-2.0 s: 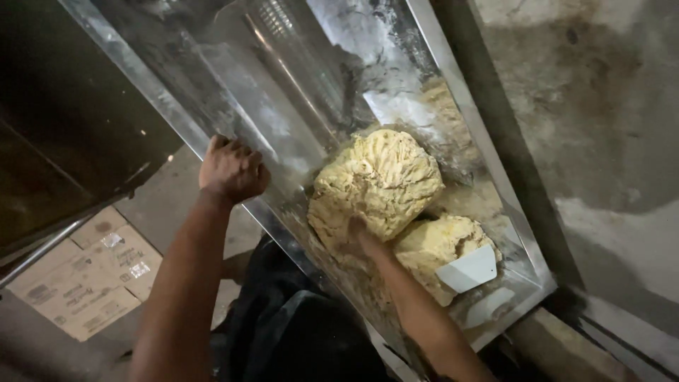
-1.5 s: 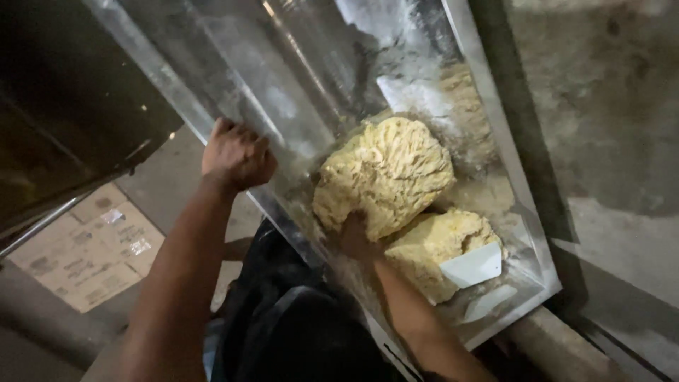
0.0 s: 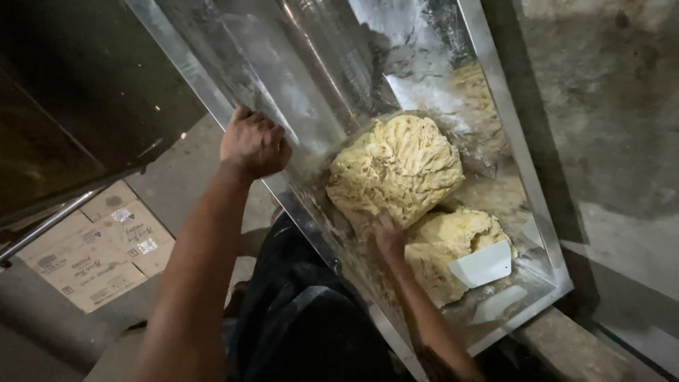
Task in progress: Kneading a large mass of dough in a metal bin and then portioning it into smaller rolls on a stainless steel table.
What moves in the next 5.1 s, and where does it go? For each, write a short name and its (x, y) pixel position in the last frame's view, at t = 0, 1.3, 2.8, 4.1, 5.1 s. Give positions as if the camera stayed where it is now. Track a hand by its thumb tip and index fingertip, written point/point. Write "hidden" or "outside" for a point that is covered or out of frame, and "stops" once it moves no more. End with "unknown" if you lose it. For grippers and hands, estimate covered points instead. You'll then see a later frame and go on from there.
right hand: (372, 221)/(378, 211) (364, 219)/(363, 204) (350, 226)/(372, 201) (354, 203)/(373, 181) (385, 211)/(404, 180)

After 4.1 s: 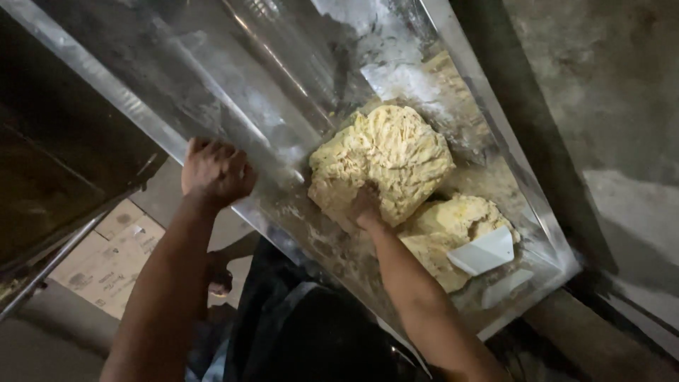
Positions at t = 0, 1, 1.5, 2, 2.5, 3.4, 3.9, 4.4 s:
left hand: (245, 163)/(238, 167) (244, 170)/(237, 174) (249, 166)/(241, 172) (247, 174)/(237, 172) stops
right hand: (345, 207)/(361, 182) (377, 212)/(393, 179) (361, 210)/(369, 184) (413, 191)/(415, 188) (397, 202)/(406, 170) (390, 186)/(405, 151) (390, 181)/(401, 150) (355, 148)/(351, 130)

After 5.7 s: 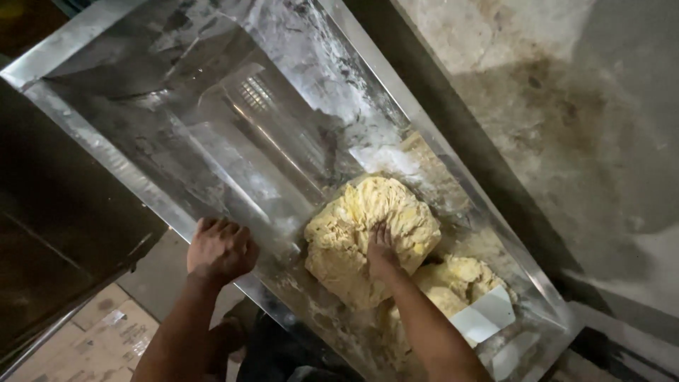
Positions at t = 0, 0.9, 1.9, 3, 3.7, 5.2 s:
left hand: (249, 239)/(241, 243) (247, 242)/(241, 243) (253, 239)/(245, 241) (244, 240)/(236, 245) (247, 245)/(238, 249) (248, 253)/(238, 252)
right hand: (371, 269)/(378, 226) (349, 276)/(356, 246) (347, 329)/(345, 296) (355, 295)/(358, 289) (329, 296)/(336, 264) (326, 298)/(328, 263)

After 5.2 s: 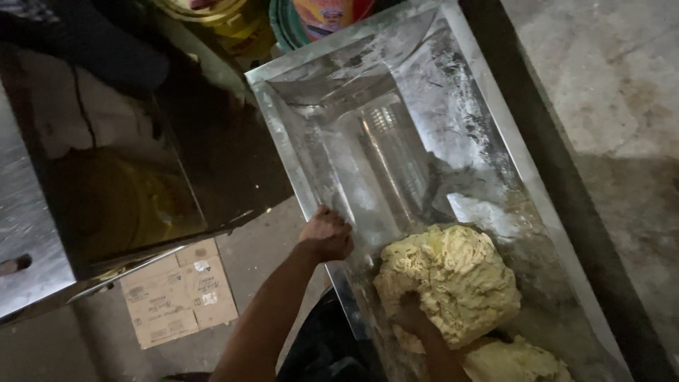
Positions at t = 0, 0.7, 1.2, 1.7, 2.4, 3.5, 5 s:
left hand: (348, 240)/(339, 237) (334, 234)/(325, 228) (392, 251)/(388, 240) outside outside (125, 229)/(114, 219) outside/(40, 295)
right hand: (385, 315)/(397, 284) (419, 341)/(417, 335) outside outside outside (342, 229)/(345, 222) outside

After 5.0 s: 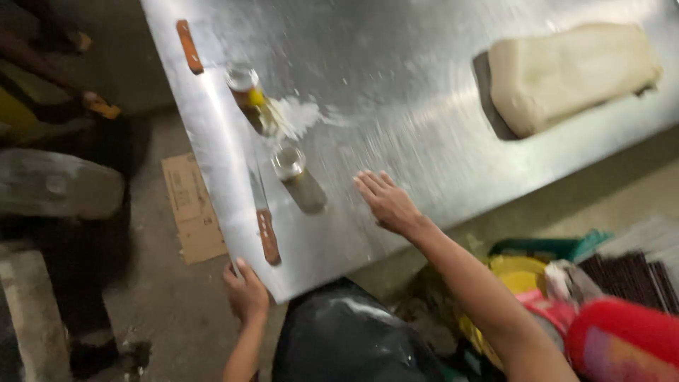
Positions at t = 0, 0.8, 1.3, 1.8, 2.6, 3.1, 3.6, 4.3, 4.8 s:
long knife with wooden handle: (261, 207) (261, 207) (254, 216) (310, 175) (397, 111) (476, 158) (513, 152) (494, 160) (485, 181)
left hand: (239, 260)/(231, 263) (234, 260)/(210, 273) (266, 245)/(251, 245) (314, 242)/(315, 247) (433, 153)/(422, 151) (515, 169)/(512, 173) (558, 170)/(552, 173) (543, 174)/(538, 179) (530, 193)/(524, 196)
right hand: (379, 201)/(358, 178) (282, 148)/(268, 124) (396, 151)/(396, 146) (537, 153)/(538, 143) (509, 71)/(509, 62) (585, 51)/(576, 47) (677, 55)/(675, 49) (556, 122)/(544, 115) outside/(678, 39)

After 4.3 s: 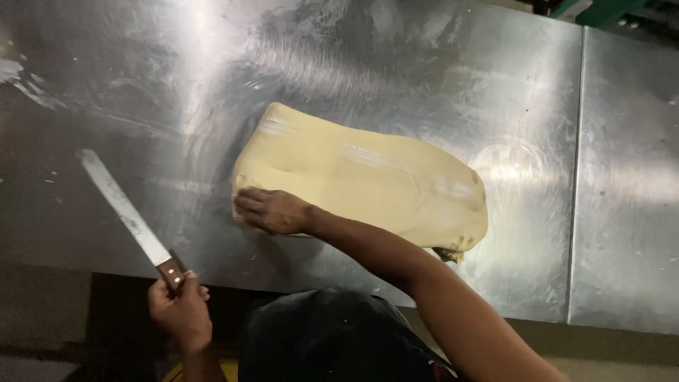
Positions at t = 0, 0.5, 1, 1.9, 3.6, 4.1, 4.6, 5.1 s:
long knife with wooden handle: (132, 222) (150, 243) (146, 232) (141, 237) hidden hidden (123, 204) (148, 188)
left hand: (191, 272)/(181, 274) (199, 286)/(191, 286) (186, 284)/(177, 283) (168, 289)/(155, 288) unknown
right hand: (259, 224)/(245, 207) (507, 228)/(509, 218) (345, 221)/(346, 178) (260, 194)/(249, 154) (457, 191)/(501, 182) (456, 197)/(478, 175) (317, 166)/(356, 136) (238, 126)/(264, 99)

